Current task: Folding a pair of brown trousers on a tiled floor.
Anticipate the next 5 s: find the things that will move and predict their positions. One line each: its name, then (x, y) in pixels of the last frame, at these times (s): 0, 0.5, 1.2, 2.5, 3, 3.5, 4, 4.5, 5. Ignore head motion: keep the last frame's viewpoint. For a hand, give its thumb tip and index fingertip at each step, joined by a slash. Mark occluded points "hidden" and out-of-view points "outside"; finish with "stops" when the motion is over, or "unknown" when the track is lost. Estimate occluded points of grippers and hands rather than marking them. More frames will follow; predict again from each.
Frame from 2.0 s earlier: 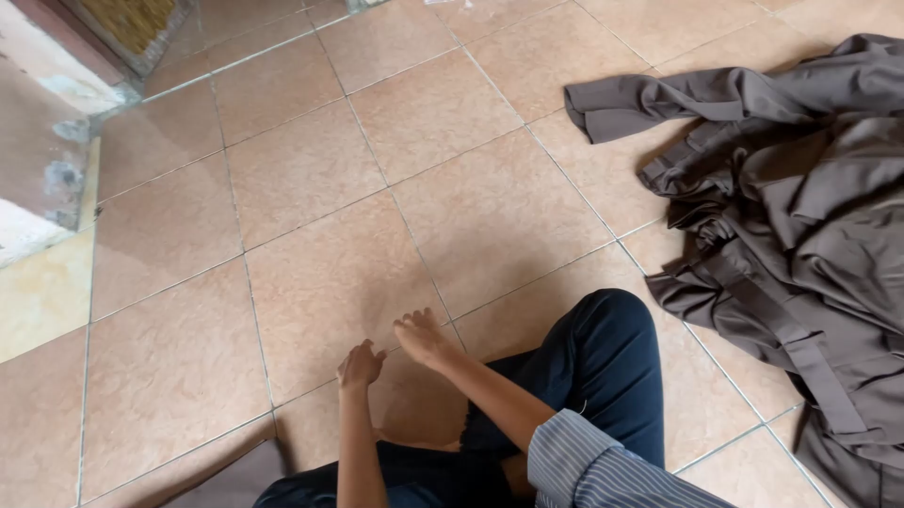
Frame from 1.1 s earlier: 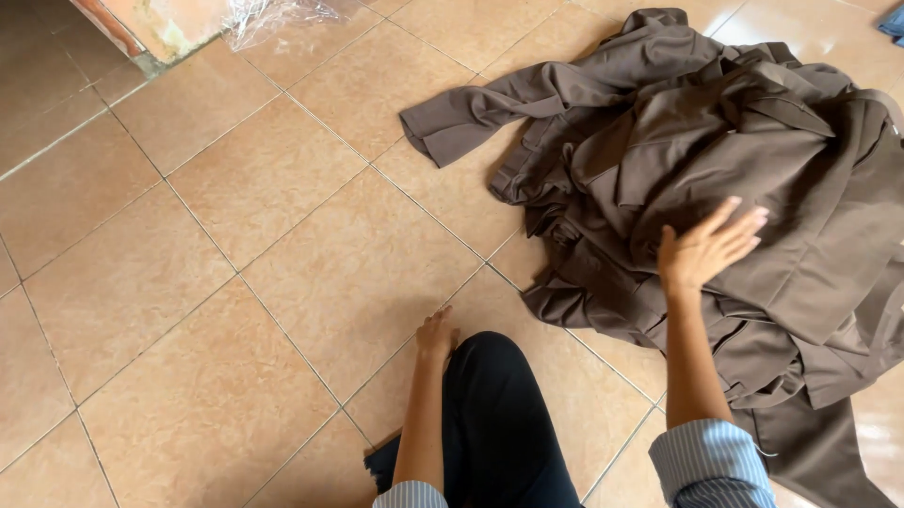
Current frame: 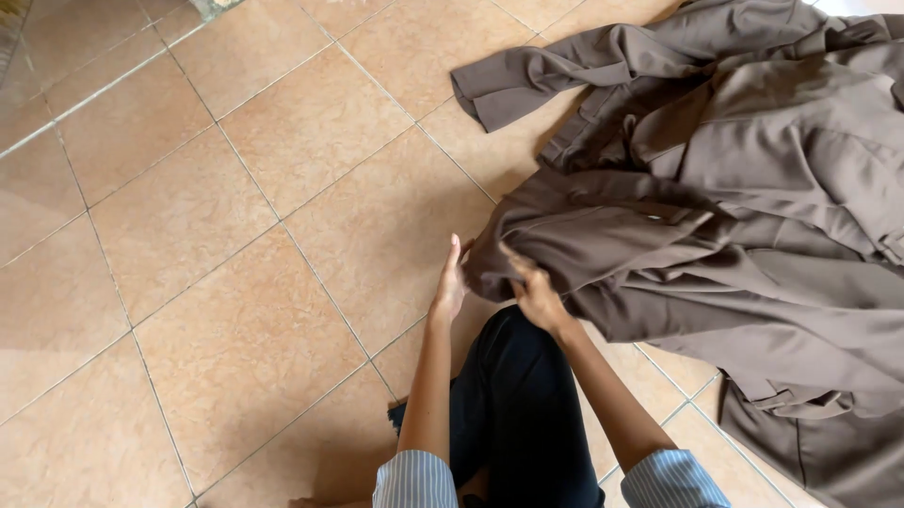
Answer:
brown trousers: (664, 261) (528, 296) (334, 393) (395, 343) (382, 333) (389, 329) (393, 347) (365, 357) (344, 348)
left hand: (451, 230)/(469, 236) (368, 299)/(352, 279) (272, 418)/(274, 403) (315, 399)/(280, 378) (366, 428)/(356, 414) (348, 427)/(303, 393) (322, 414)/(301, 402) (209, 346)/(184, 327) (250, 273)/(267, 243)
right hand: (503, 277)/(496, 256) (511, 298)/(508, 272) (311, 395)/(343, 338) (377, 404)/(366, 378) (363, 254)/(340, 232) (367, 260)/(377, 232) (412, 277)/(403, 255) (382, 216)/(391, 188) (280, 221)/(285, 197)

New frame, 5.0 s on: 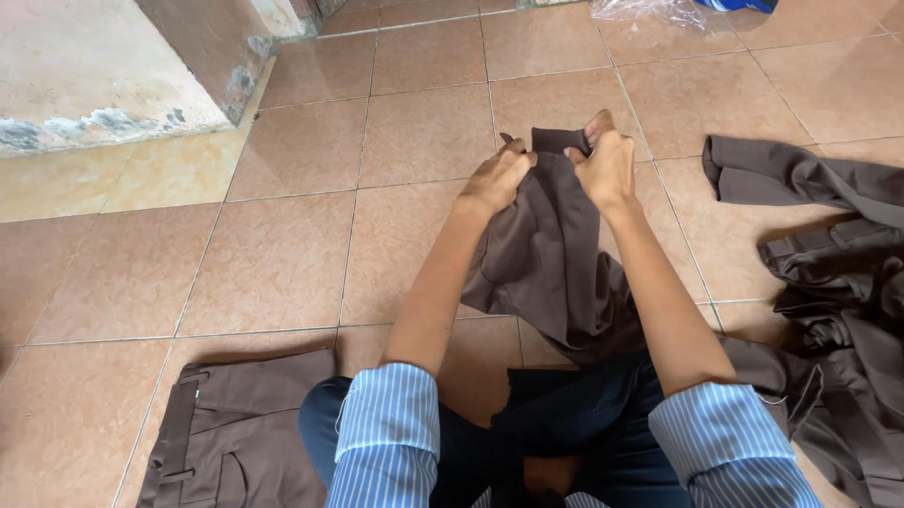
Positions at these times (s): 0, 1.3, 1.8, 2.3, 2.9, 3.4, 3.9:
brown trousers: (558, 268) (539, 278) (605, 231) (620, 268) (504, 273) (533, 244) (500, 316)
left hand: (510, 182)/(534, 168) (427, 156)/(429, 149) (400, 219)/(395, 231) (489, 311)/(478, 290) (325, 133)/(326, 124) (282, 210)/(285, 197) (257, 237)/(262, 225)
right hand: (568, 153)/(587, 137) (562, 291)/(576, 284) (664, 206)/(689, 187) (655, 225)/(665, 205) (609, 312)/(612, 300) (718, 287)/(730, 247) (765, 347)/(760, 332)

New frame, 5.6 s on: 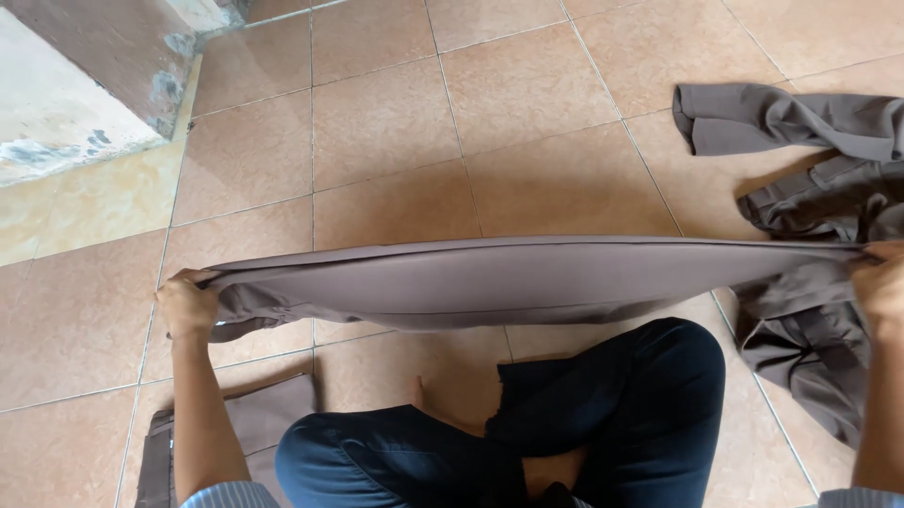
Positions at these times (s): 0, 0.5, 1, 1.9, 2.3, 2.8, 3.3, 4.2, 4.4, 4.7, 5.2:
brown trousers: (523, 279) (526, 250) (531, 211) (514, 265) stops
left hand: (223, 286)/(216, 276) (220, 248)/(205, 225) (243, 316)/(234, 308) (357, 338)/(335, 350) (360, 336)/(333, 350) (362, 338)/(325, 355) (376, 341)/(331, 352) (374, 345)/(346, 343) (383, 331)/(351, 334) stops

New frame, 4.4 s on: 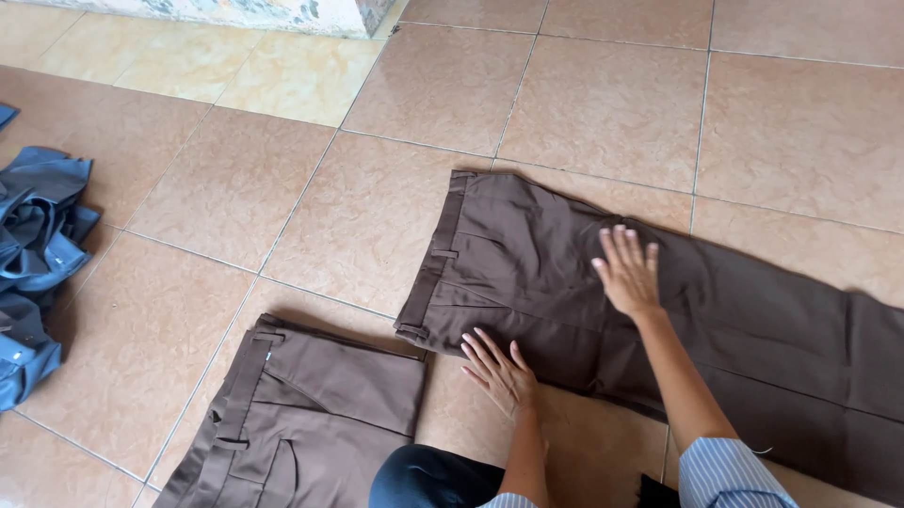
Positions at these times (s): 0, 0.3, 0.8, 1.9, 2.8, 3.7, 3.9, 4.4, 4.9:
brown trousers: (671, 325) (671, 325) (671, 325) (671, 325) (671, 325) (671, 325) (718, 344) (719, 356) (708, 351)
left hand: (513, 343)/(480, 330) (519, 344)/(480, 333) (519, 344)/(484, 331) (517, 342)/(485, 329) (513, 347)/(482, 332) (449, 314)/(420, 355) (436, 305)/(416, 309) (419, 287)/(405, 292) (568, 364)/(540, 329)
right hand: (597, 263)/(603, 232) (478, 301)/(468, 274) (534, 231)/(547, 209) (587, 338)/(585, 306) (639, 372)/(655, 344) (656, 395)/(686, 371) (660, 397)/(687, 376) (655, 403)/(679, 380) (602, 409)/(603, 377)

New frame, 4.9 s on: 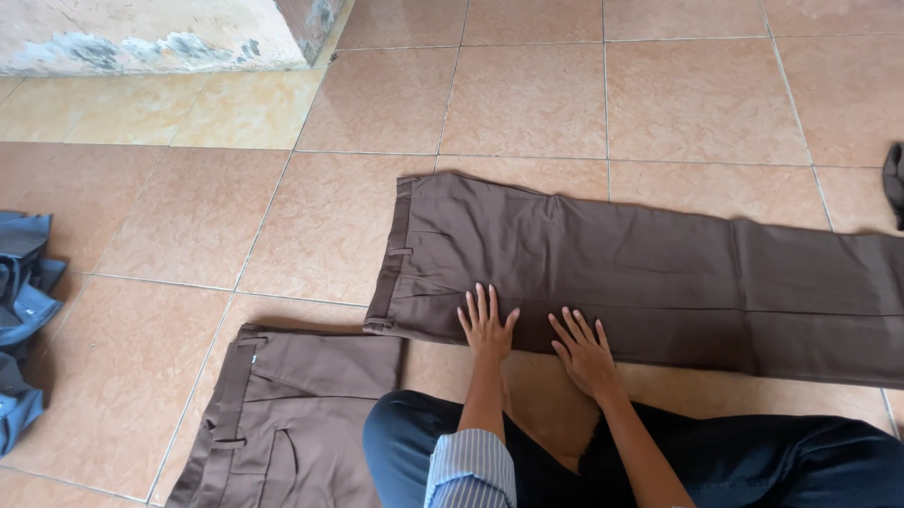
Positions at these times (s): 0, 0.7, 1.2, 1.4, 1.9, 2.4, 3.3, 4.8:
left hand: (519, 311)/(492, 288) (519, 312)/(489, 285) (517, 310)/(488, 283) (515, 311)/(486, 285) (509, 306)/(487, 280) (505, 309)/(480, 284) (496, 286)/(481, 280) (573, 301)/(558, 269)
right hand: (554, 343)/(551, 316) (533, 277)/(520, 257) (506, 271)/(494, 248) (497, 276)/(486, 255) (519, 265)/(523, 236) (688, 271)/(709, 248) (686, 274)/(705, 259) (623, 211)/(631, 185)

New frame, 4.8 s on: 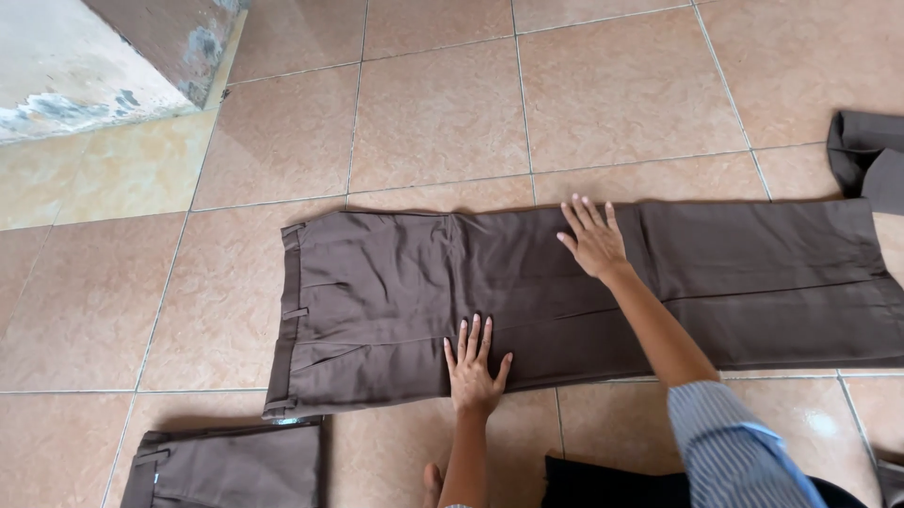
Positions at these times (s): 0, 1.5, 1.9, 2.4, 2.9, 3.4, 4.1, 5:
left hand: (509, 354)/(487, 320) (496, 357)/(469, 320) (497, 359)/(471, 320) (493, 361)/(469, 320) (500, 358)/(478, 317) (498, 360)/(475, 320) (498, 358)/(476, 318) (521, 332)/(496, 311)
right hand: (560, 233)/(566, 201) outside outside (678, 271)/(676, 240) (767, 231)/(803, 200) (799, 271)/(822, 242) (748, 305)/(765, 270) (780, 350)/(805, 324)

